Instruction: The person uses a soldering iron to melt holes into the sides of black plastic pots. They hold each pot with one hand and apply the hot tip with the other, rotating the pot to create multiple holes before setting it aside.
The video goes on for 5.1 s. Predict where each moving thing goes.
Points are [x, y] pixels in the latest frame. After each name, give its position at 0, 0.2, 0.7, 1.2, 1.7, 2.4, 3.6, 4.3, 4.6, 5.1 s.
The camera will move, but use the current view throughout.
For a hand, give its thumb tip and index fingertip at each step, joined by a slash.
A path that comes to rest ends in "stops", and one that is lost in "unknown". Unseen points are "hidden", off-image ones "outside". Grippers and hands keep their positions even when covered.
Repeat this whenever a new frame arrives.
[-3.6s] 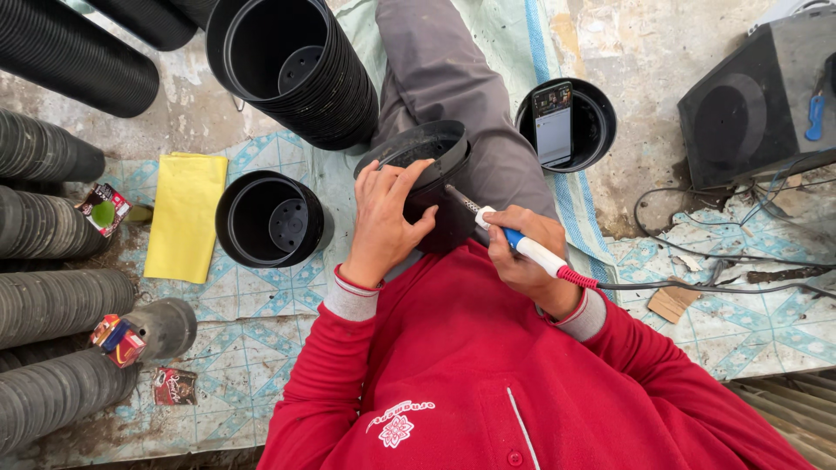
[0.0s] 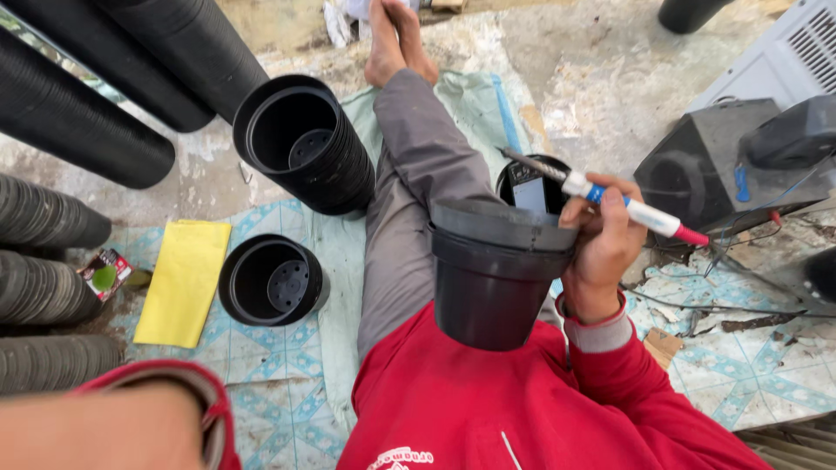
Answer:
white and blue soldering iron: [601, 196] [572, 180] [582, 214] [540, 299] [522, 291] [512, 293] [545, 187] [551, 245] [519, 290] [509, 290]
worn grey plastic pot: [503, 232] [478, 225] [420, 225] [409, 221] [408, 219] [408, 224] [447, 240] [414, 219] [404, 217] [404, 217]
black plastic pot: [494, 287] [474, 283] [435, 269] [425, 259] [426, 258] [424, 262] [464, 305] [428, 264] [420, 257] [420, 258]
left hand: [411, 120]/outside [410, 339]/[351, 245] [439, 278]/[434, 226] [420, 260]/[412, 217] [422, 257]/[415, 215] [423, 265]/[416, 225] [397, 303]/[381, 241] [425, 275]/[412, 223] [420, 260]/[403, 212] [423, 261]/[406, 213]
right hand: [616, 190]/[597, 179] [584, 174]/[565, 164] [577, 214]/[568, 195] [533, 292]/[525, 277] [514, 283]/[506, 272] [496, 282]/[492, 274] [559, 194]/[538, 182] [540, 244]/[536, 225] [511, 285]/[504, 272] [499, 280]/[491, 269]

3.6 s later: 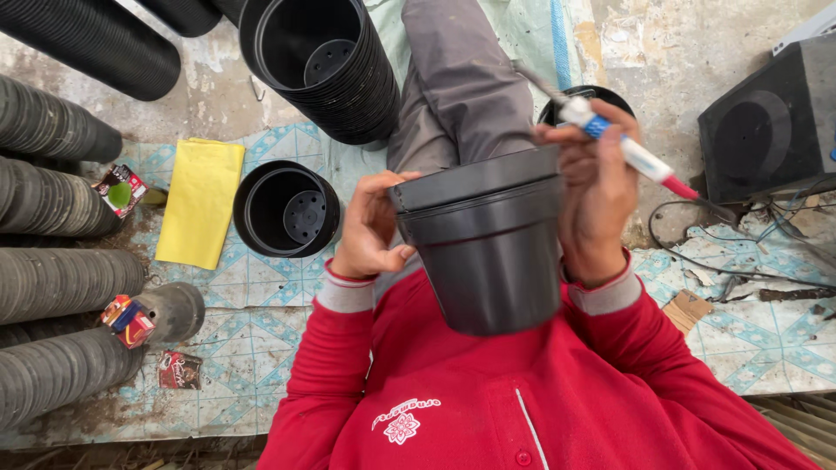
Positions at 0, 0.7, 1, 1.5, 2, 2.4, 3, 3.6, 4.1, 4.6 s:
white and blue soldering iron: [598, 128] [595, 198] [549, 243] [538, 243] [526, 247] [518, 253] [515, 250] [576, 146] [576, 182] [676, 193]
worn grey plastic pot: [475, 183] [441, 156] [430, 153] [430, 153] [428, 156] [425, 159] [429, 158] [486, 170] [445, 179] [358, 155]
black plastic pot: [487, 255] [452, 209] [443, 200] [443, 201] [441, 203] [438, 206] [439, 206] [476, 250] [447, 232] [355, 242]
left hand: [416, 247]/[403, 178] [448, 219]/[438, 161] [443, 202]/[429, 146] [446, 202]/[432, 148] [444, 207]/[430, 156] [441, 211]/[428, 163] [444, 214]/[433, 168] [412, 253]/[394, 154] [447, 236]/[430, 188] [304, 212]/[307, 171]
right hand: [614, 137]/[589, 121] [582, 196]/[580, 173] [542, 238]/[535, 223] [529, 232]/[521, 219] [511, 235]/[510, 224] [497, 242]/[497, 228] [502, 245]/[500, 231] [593, 137]/[569, 127] [574, 180]/[569, 159] [696, 202]/[674, 183]

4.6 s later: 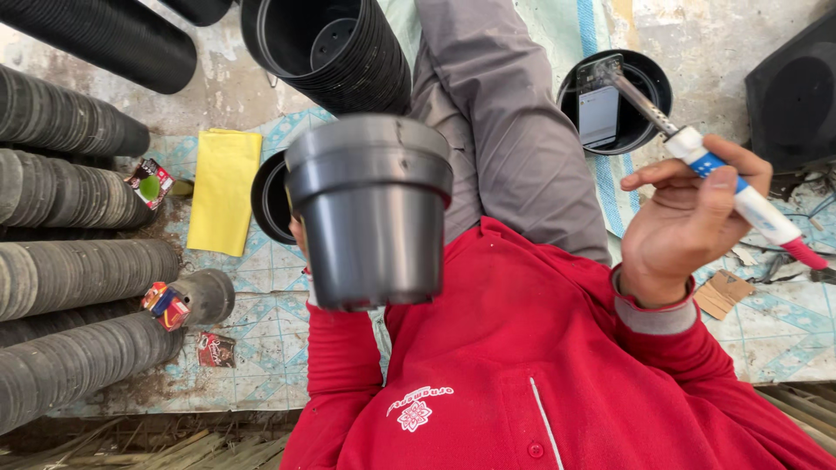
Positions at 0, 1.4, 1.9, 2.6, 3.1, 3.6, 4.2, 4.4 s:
white and blue soldering iron: [712, 167] outside outside outside outside outside stops
worn grey plastic pot: [370, 140] [191, 148] [259, 194] [261, 196] [263, 194] [264, 194] [271, 191] [270, 193]
black plastic pot: [374, 226] [273, 9] stops
left hand: [319, 200]/[320, 158] [248, 201]/[236, 202] [279, 230]/[262, 236] [281, 222]/[266, 228] [286, 220]/[266, 221] [284, 214]/[266, 211] [298, 219]/[286, 215] [300, 220]/[292, 217]
right hand: [736, 177]/[710, 156] outside outside outside outside outside outside outside

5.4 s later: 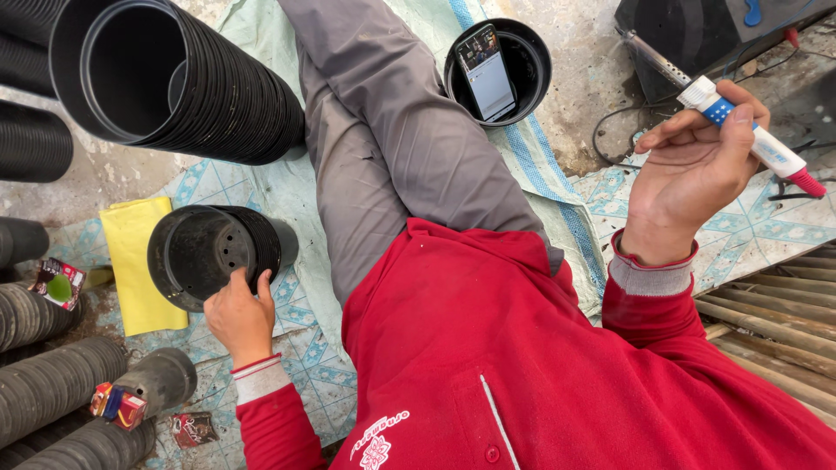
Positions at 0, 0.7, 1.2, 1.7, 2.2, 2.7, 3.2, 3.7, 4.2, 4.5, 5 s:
white and blue soldering iron: [721, 112] [730, 110] [737, 108] [718, 116] [717, 114] [696, 115] [514, 203] [549, 218] [537, 216] [515, 218] [513, 216]
worn grey plastic pot: [204, 257] [213, 249] [209, 250] [202, 256] [202, 255] [131, 271] [335, 195] [377, 157] stops
black plastic pot: [230, 253] [230, 253] [230, 253] [230, 253] [230, 253] [189, 254] [395, 211] [402, 202] stops
left hand: [264, 272]/[243, 271] [269, 265]/[257, 270] [263, 269]/[248, 275] [257, 271]/[241, 258] [257, 269]/[246, 259] [195, 298]/[165, 296] [371, 252]/[311, 211] [386, 209]/[349, 147] [389, 201]/[366, 148] [391, 204]/[370, 152] [394, 203]/[373, 149]

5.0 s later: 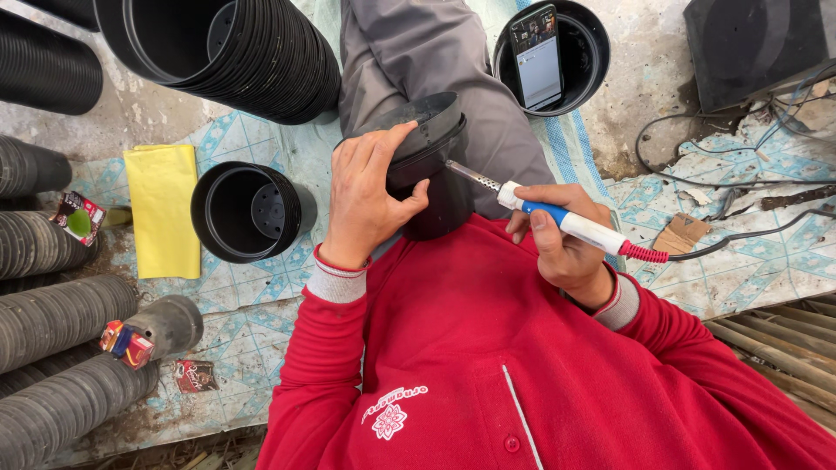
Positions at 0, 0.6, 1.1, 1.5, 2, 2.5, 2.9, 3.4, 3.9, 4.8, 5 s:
white and blue soldering iron: [546, 213] [529, 220] [524, 223] [517, 225] [622, 114] [536, 135] [593, 199] [539, 218] [536, 215] [523, 211] [518, 211]
worn grey plastic pot: [411, 131] [406, 130] [406, 133] [406, 138] [430, 151] [442, 171] [387, 130] [395, 119] stops
black plastic pot: [427, 183] [426, 184] [426, 189] [426, 191] [450, 221] [441, 236] [408, 183] [416, 172] [416, 173] stops
left hand: [423, 182]/[411, 123] [424, 186]/[413, 131] [423, 191]/[417, 141] [424, 195]/[418, 145] [390, 228]/[363, 157] [419, 255]/[393, 167] [421, 201]/[386, 156] [424, 176]/[407, 118] [424, 175]/[404, 119] [417, 182]/[402, 131] [418, 184]/[401, 134]
right hand: [538, 206]/[526, 192] [515, 210]/[508, 197] [507, 216]/[501, 205] [500, 217]/[496, 205] [619, 117]/[605, 91] [544, 127]/[530, 106] [585, 199]/[581, 169] [531, 212]/[522, 197] [523, 206]/[514, 194] [502, 201]/[495, 191] [498, 200]/[492, 190]

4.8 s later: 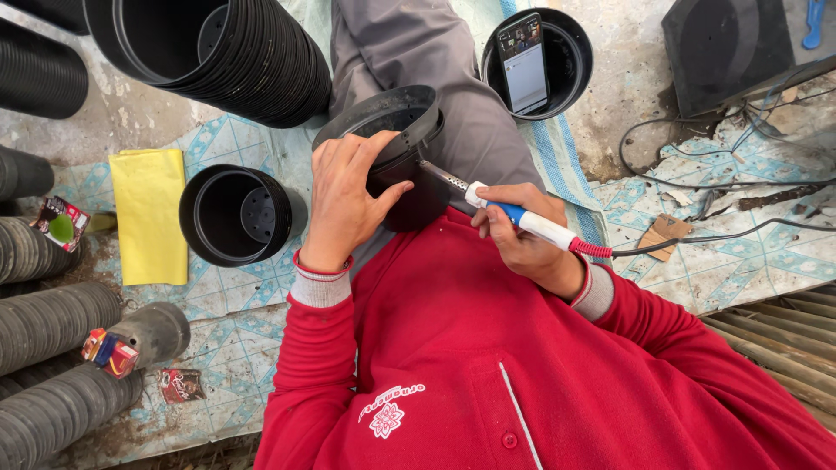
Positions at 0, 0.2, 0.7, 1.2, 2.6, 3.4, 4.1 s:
white and blue soldering iron: [512, 211] [508, 211] [516, 221] [506, 109] [517, 218] [515, 215] [501, 214]
worn grey plastic pot: [383, 127] [381, 127] [386, 126] [425, 167] [386, 121] stops
black plastic pot: [402, 179] [402, 179] [406, 180] [431, 249] [407, 175] stops
left hand: [408, 184]/[393, 134] [409, 186]/[392, 137] [410, 186]/[391, 137] [363, 239]/[344, 146] [408, 180]/[397, 116] stops
right hand: [492, 202]/[485, 192] [488, 201]/[482, 192] [509, 215]/[504, 201] [533, 97]/[501, 87] [507, 213]/[497, 198] [503, 206]/[494, 194] [487, 206]/[480, 192]

